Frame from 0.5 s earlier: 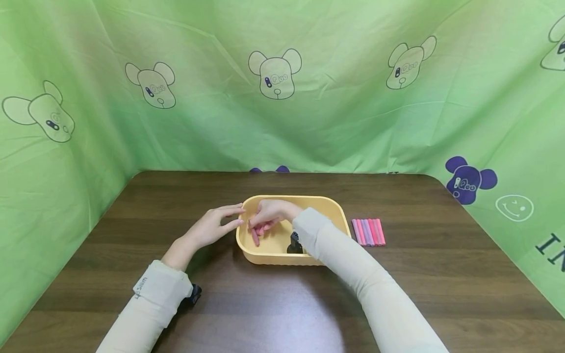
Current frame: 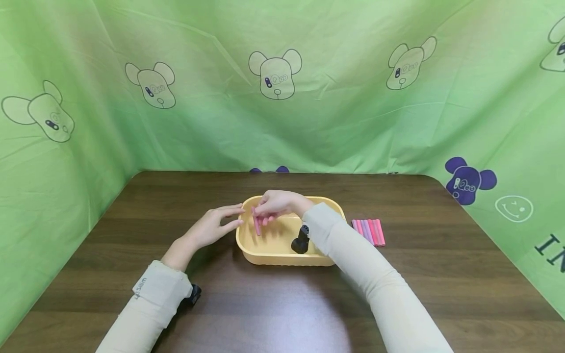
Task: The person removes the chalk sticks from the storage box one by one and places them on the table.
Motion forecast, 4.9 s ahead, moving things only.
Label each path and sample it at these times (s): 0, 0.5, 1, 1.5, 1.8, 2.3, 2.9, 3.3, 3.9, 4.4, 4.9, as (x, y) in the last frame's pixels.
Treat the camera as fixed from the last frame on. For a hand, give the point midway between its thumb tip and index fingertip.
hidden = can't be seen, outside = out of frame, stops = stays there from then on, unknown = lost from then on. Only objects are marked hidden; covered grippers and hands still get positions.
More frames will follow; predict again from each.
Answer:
pink chalk stick: (256, 223) (262, 215) (273, 211) (280, 209) (288, 209) (304, 209) (320, 211) (332, 210) (360, 213) (380, 218) (389, 225)
right hand: (269, 219) (276, 211) (287, 207) (294, 207) (302, 207) (318, 207) (334, 207) (346, 207) (374, 208) (393, 214) (403, 220)

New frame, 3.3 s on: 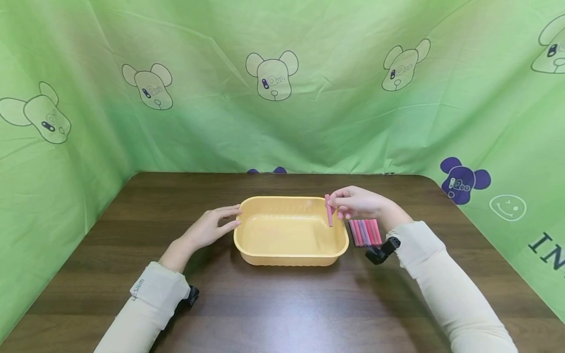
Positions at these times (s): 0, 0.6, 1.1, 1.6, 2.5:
pink chalk stick: (329, 210) (357, 213) (376, 217) (385, 225) (382, 230)
right hand: (343, 207) (370, 208) (390, 214) (399, 219) (397, 226)

